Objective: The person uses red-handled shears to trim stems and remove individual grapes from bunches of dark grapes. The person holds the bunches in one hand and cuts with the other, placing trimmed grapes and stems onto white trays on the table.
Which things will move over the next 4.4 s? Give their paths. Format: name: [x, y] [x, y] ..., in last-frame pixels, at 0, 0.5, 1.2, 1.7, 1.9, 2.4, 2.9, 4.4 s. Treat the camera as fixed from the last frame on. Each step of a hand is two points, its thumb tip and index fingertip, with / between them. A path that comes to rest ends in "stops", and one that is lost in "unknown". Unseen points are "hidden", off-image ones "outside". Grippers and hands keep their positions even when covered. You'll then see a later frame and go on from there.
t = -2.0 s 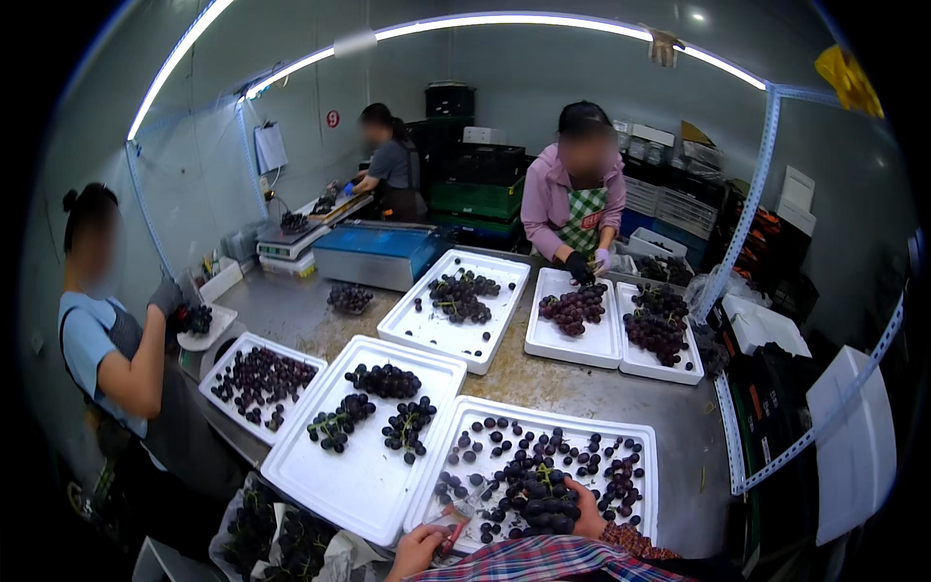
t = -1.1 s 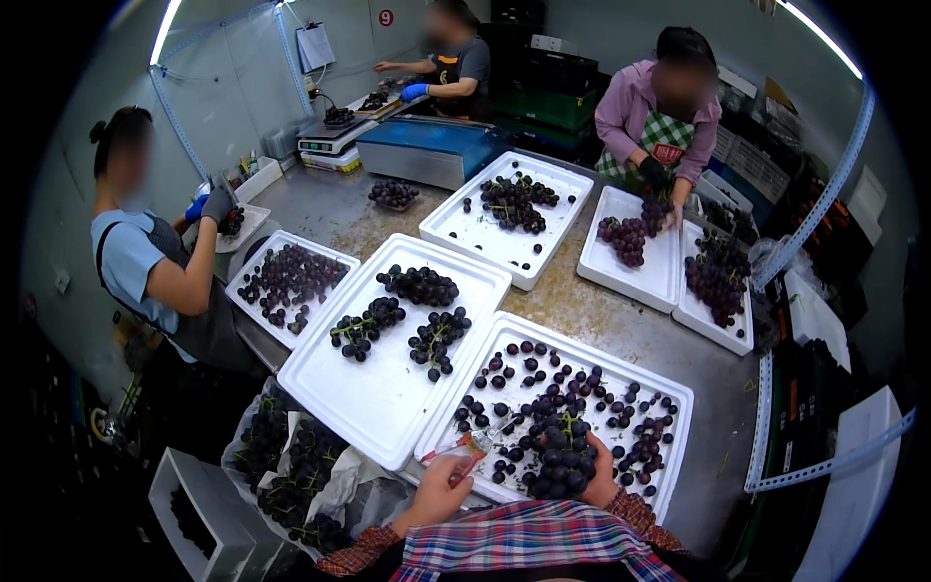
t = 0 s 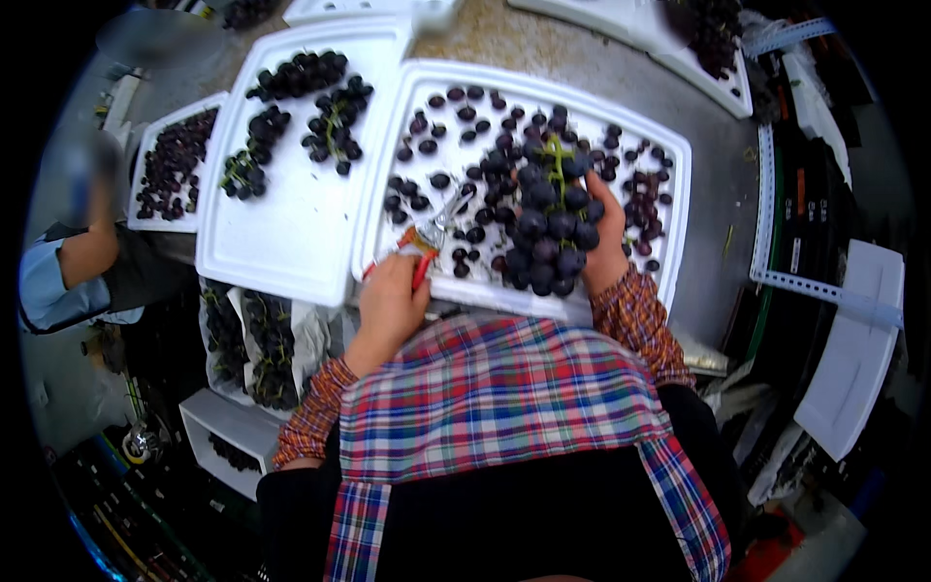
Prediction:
red-handled shears: [426, 239] [380, 225] [395, 256] [416, 273] [425, 260] [439, 250] [447, 246] [410, 256]
bunch of dark grapes: [551, 218] [554, 228] [541, 240] [557, 239] [561, 241] [564, 248] [567, 251] [546, 237]
left hand: [425, 282]/[417, 265] [380, 261]/[373, 264] [414, 285]/[418, 249] [425, 294]/[421, 253] [430, 285]/[436, 244] [443, 279]/[446, 232] [447, 272]/[453, 227] [402, 271]/[425, 260]
right hand: [590, 172]/[539, 166] [586, 181]/[540, 173] [576, 193]/[528, 175] [585, 187]/[541, 182] [583, 185]/[530, 181] [590, 190]/[531, 181] [596, 195]/[536, 187] [573, 201]/[530, 197]

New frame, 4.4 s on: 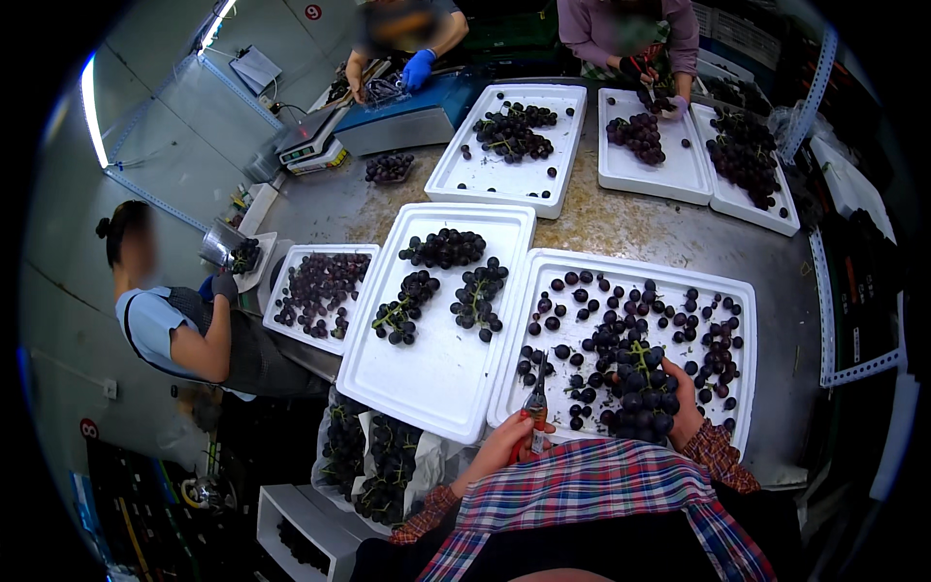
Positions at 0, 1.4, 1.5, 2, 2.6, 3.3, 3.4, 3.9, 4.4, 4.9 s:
red-handled shears: [535, 407] [539, 403] [539, 402] [538, 405] [540, 401] [523, 394] [522, 395] [520, 391] stops
bunch of dark grapes: [642, 391] [639, 386] [638, 385] [638, 382] [650, 383] [637, 390] [635, 388] [605, 388] [600, 387] [599, 363]
left hand: [529, 418]/[546, 412] [537, 414]/[549, 414] [538, 414]/[550, 415] [538, 409]/[551, 411] [545, 416]/[549, 413] [524, 419]/[513, 386] [524, 419]/[511, 387] [574, 359]/[575, 342] [575, 374]/[562, 369] [585, 364]/[575, 361]
right hand: [662, 359]/[629, 360] [662, 349]/[625, 352] [662, 347]/[624, 352] [662, 343]/[623, 348] [671, 345]/[627, 358] [654, 355]/[620, 357] [653, 355]/[619, 356] [617, 357]/[584, 351] [606, 370]/[572, 355] [626, 336]/[605, 334]

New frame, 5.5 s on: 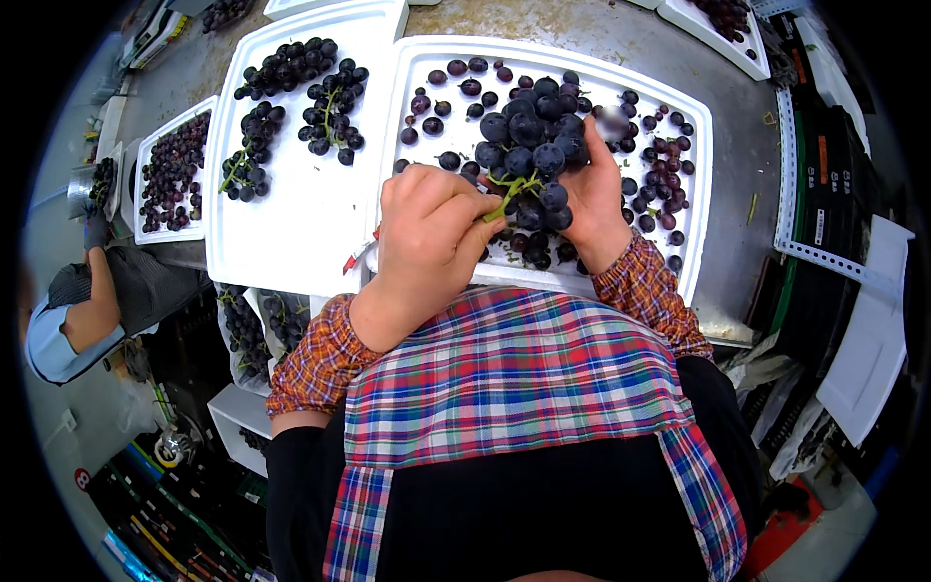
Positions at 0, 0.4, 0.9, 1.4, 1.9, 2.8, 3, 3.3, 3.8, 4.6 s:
red-handled shears: [370, 244] [370, 244] [370, 244] [406, 220] [410, 228] [406, 176] [438, 167] [459, 168] [482, 175] [435, 270]
bunch of dark grapes: [531, 153] [540, 158] [559, 183] [545, 188] [542, 185] [530, 190] [512, 187] [506, 197] [517, 195] [529, 194]
left hand: [489, 224]/[491, 207] [483, 232]/[477, 218] [501, 260]/[501, 241] [410, 239]/[391, 200] [386, 222]/[430, 210] [434, 214]/[438, 184] [478, 207]/[458, 156] [477, 201]/[455, 153] [492, 215]/[476, 154] [428, 286]/[442, 286]
right hand: [588, 118]/[533, 105] [603, 112]/[545, 98] [615, 127]/[538, 114] [580, 134]/[524, 127] [585, 145]/[546, 128] [571, 140]/[519, 126] [546, 137]/[498, 134] [525, 136]/[484, 145] [526, 142]/[494, 145] [565, 123]/[492, 136]

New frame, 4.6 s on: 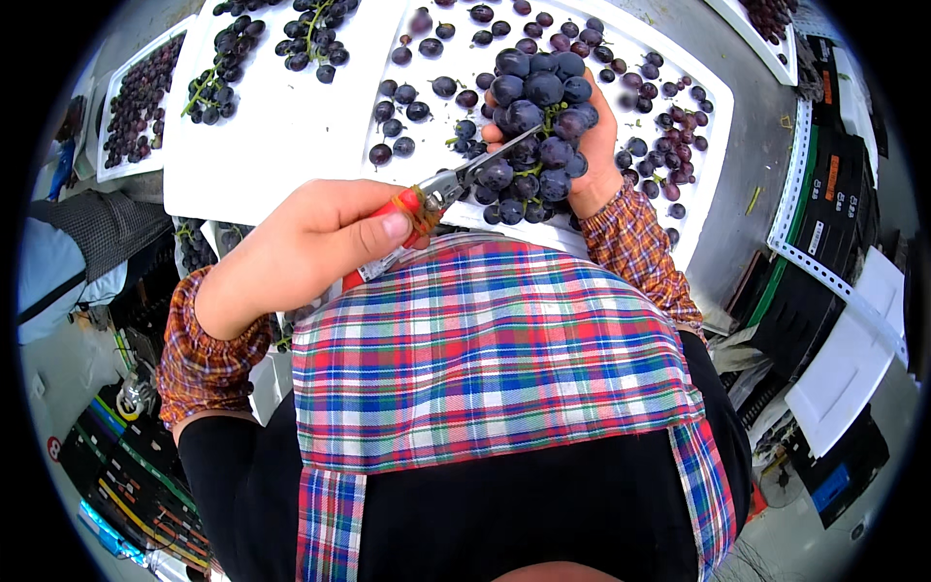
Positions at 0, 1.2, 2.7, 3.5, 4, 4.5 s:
red-handled shears: [425, 202] [438, 184] [425, 202] [418, 183] [437, 142] [428, 149]
bunch of dark grapes: [534, 134] [521, 132] [523, 138] [508, 136] stops
left hand: [409, 222]/[423, 225] [423, 196]/[428, 205] [410, 235]/[409, 193] [408, 215]/[405, 164] [407, 171]/[416, 116] [413, 183]/[422, 136]
right hand: [587, 67]/[503, 63] [580, 69]/[494, 67] [576, 83]/[511, 74] [550, 80]/[517, 79] [561, 92]/[517, 80] [565, 88]/[523, 79]

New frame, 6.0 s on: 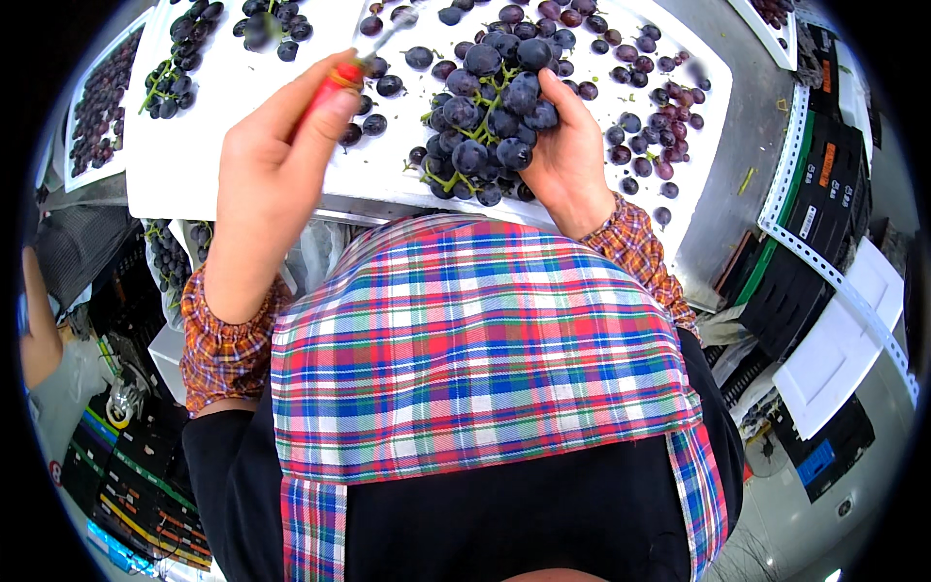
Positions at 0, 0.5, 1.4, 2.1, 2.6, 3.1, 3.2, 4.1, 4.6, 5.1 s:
red-handled shears: [354, 67] [363, 115] [366, 144] [385, 115] [380, 92] [399, 75] [397, 75] [349, 141] [378, 160] [393, 158]
bunch of dark grapes: [487, 116] [492, 121] [486, 126] [484, 126] [478, 126] [479, 123] [480, 122] [482, 125] [486, 133] [504, 148]
left hand: [354, 104]/[353, 63] [358, 150]/[356, 101] [356, 178]/[358, 126] [354, 153]/[372, 93] [326, 128]/[366, 67] [332, 107]/[393, 51] [333, 107]/[388, 55] [331, 178]/[339, 126] [364, 190]/[372, 143] [368, 199]/[390, 139]
right hand: [547, 72]/[507, 59] [557, 72]/[500, 62] [512, 107]/[516, 45] [500, 103]/[506, 46] [498, 107]/[500, 44] [493, 108]/[499, 50] [496, 106]/[502, 50] [515, 109]/[507, 49] [531, 71]/[508, 55] [571, 66]/[514, 60]

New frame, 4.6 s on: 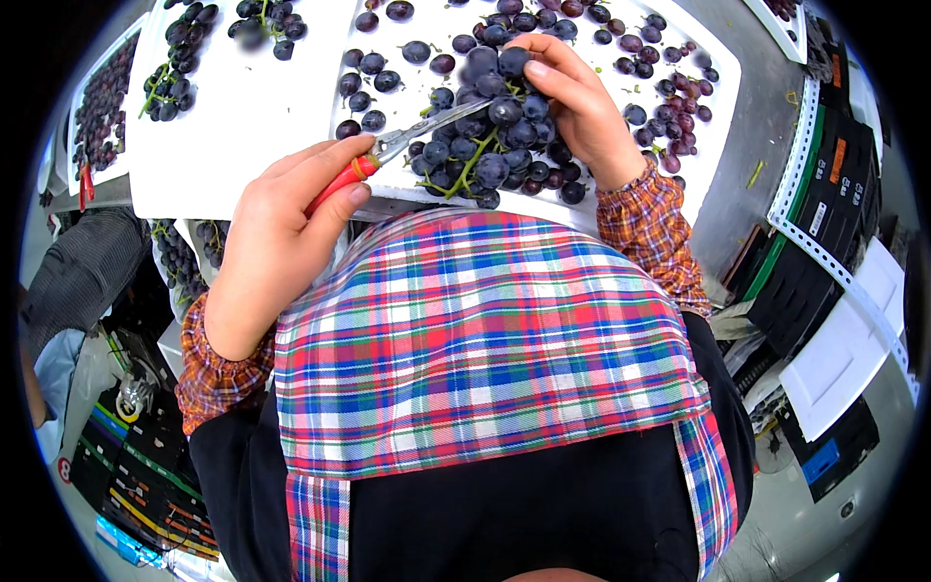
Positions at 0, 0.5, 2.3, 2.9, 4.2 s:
red-handled shears: [374, 157] [388, 156] [456, 170] [371, 116] [320, 138]
bunch of dark grapes: [486, 127] [504, 141] [508, 128] [491, 126] [479, 118]
left hand: [360, 188]/[368, 140] [363, 198]/[383, 137] [428, 175]/[441, 160] [338, 136]/[358, 107] [327, 157]/[321, 124]
right hand: [530, 62]/[507, 47] [572, 57]/[513, 52] [560, 35]/[499, 41] [556, 29]/[490, 36] [542, 32]/[492, 36]

